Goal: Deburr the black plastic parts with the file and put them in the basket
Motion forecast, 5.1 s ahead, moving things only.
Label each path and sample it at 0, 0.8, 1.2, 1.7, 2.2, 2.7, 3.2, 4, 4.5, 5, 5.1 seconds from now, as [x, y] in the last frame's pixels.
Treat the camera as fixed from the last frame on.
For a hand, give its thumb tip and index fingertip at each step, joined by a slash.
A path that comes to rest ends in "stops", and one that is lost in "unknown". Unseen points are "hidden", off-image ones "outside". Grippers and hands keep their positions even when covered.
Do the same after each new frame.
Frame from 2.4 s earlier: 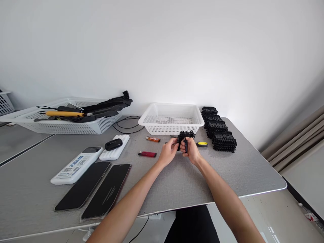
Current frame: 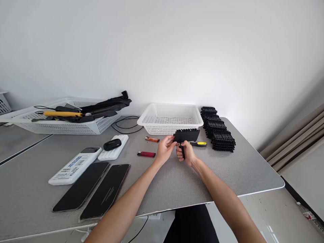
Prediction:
black plastic part: [187, 136] [187, 135] [186, 135] [181, 132] [181, 133] [176, 129] [171, 134] [177, 138] [172, 136] [151, 128] [152, 130]
blue lighter: [183, 151] [183, 151] [183, 151] [188, 147] [190, 147] [187, 143] [176, 153] [179, 153] stops
metal file with yellow and black handle: [193, 144] [193, 144] [193, 144] [193, 144] [193, 144] [193, 144] [193, 144] [193, 144] [183, 143] [185, 137] [187, 138]
left hand: [178, 142]/[176, 138] [177, 141]/[176, 137] [177, 142]/[176, 137] [173, 140]/[171, 135] [173, 140]/[171, 135] [170, 138]/[166, 134] [164, 140]/[161, 137] [170, 138]/[167, 132] [166, 137]/[161, 132] [147, 135]/[137, 133] [148, 135]/[138, 134]
right hand: [180, 145]/[182, 150] [181, 144]/[182, 149] [181, 144]/[182, 148] [187, 139]/[187, 145] [188, 140]/[189, 145] [187, 137]/[185, 142] [174, 155]/[174, 152] [187, 139]/[187, 137] [189, 146]/[187, 144] [192, 139]/[190, 143] [192, 139]/[191, 143]

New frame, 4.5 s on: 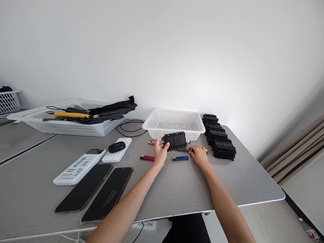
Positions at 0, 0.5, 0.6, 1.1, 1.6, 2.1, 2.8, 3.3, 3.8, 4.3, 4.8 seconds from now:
black plastic part: [175, 141] [155, 133] [157, 135] [157, 136] [178, 146] stops
metal file with yellow and black handle: [188, 149] [191, 144] [192, 144] [192, 143] [189, 146] [190, 147] [191, 145] stops
left hand: [170, 143]/[164, 137] [152, 139]/[142, 138] [153, 140]/[143, 138] [152, 141]/[144, 140] [173, 145]/[168, 140] [174, 146]/[171, 140] [172, 145]/[169, 140] stops
right hand: [190, 152]/[189, 150] [194, 146]/[192, 149] [194, 145]/[193, 149] [193, 143]/[195, 151] [188, 145]/[194, 152] [187, 146]/[193, 152] [188, 145]/[194, 151] stops

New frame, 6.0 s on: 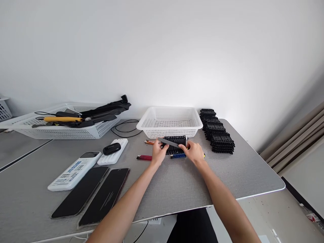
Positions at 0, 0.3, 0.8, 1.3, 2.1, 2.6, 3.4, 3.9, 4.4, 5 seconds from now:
metal file with yellow and black handle: [180, 146] [186, 141] [187, 140] [187, 140] [186, 141] [188, 139] [185, 141] [196, 136] [189, 137] [177, 146]
left hand: [169, 144]/[165, 139] [168, 143]/[164, 138] [167, 143]/[163, 138] [167, 143]/[163, 138] [174, 147]/[172, 141] [172, 143]/[169, 139] [161, 138]/[163, 138] [174, 144]/[172, 138] [169, 141]/[164, 139] [171, 143]/[167, 139]
right hand: [181, 144]/[188, 150] [186, 141]/[193, 148] [188, 140]/[193, 147] [187, 140]/[193, 147] [184, 142]/[190, 142] [185, 141]/[188, 144] [181, 144]/[182, 145] [186, 139]/[187, 138] [189, 136]/[186, 143] [176, 146]/[178, 155]

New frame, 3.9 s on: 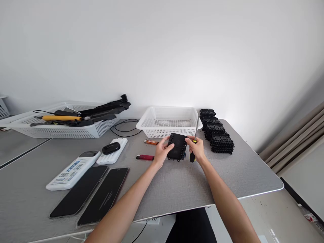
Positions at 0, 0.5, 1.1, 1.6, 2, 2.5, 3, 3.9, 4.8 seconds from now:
black plastic part: [177, 146] [170, 142] stops
metal file with yellow and black handle: [195, 136] [189, 137] [176, 146] [179, 143] [179, 143] [179, 143] [179, 143] [178, 144] [175, 147]
left hand: [174, 144]/[171, 138] [168, 141]/[163, 138] stops
right hand: [186, 139]/[187, 138] [188, 136]/[186, 143] [175, 146]/[177, 155] [178, 143]/[180, 153] [178, 142]/[181, 152] [179, 143]/[181, 153] [180, 143]/[182, 152] [177, 144]/[179, 154] [175, 146]/[178, 156]

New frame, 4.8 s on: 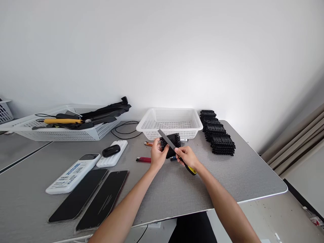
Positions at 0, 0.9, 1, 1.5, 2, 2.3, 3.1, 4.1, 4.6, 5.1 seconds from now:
metal file with yellow and black handle: [175, 149] [179, 145] [179, 145] [184, 143] [186, 145] [191, 141] [180, 148] [181, 147] [182, 146] [185, 143]
left hand: [169, 144]/[164, 141] [168, 143]/[162, 140] [168, 143]/[163, 140] [165, 143]/[158, 136] [163, 142]/[155, 146] [172, 145]/[169, 141] [169, 144]/[165, 140] [168, 144]/[164, 139] [167, 143]/[163, 138] [166, 143]/[161, 136]
right hand: [175, 148]/[178, 158] [179, 145]/[183, 156] [180, 145]/[183, 155] [182, 142]/[184, 151] [179, 147]/[183, 148] [185, 140]/[186, 144] [180, 147]/[186, 151] [182, 145]/[188, 150] [184, 144]/[189, 150] [187, 142]/[192, 148]

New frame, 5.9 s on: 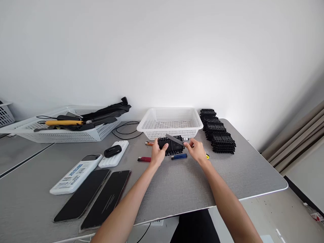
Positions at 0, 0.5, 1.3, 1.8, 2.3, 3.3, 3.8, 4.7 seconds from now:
metal file with yellow and black handle: [184, 144] [184, 145] [182, 147] [190, 141] [193, 139] [192, 143] [193, 140] [181, 147]
left hand: [167, 143]/[161, 136] [168, 143]/[164, 139] [169, 144]/[165, 138] [171, 144]/[167, 138] [172, 144]/[168, 138] [163, 140]/[162, 142] [175, 144]/[172, 141] [172, 144]/[165, 140]
right hand: [186, 143]/[192, 148] [184, 145]/[190, 150] [183, 145]/[189, 150] [184, 142]/[188, 139] [186, 141]/[187, 142] [183, 142]/[185, 143] [188, 137]/[187, 143] [178, 145]/[182, 157]

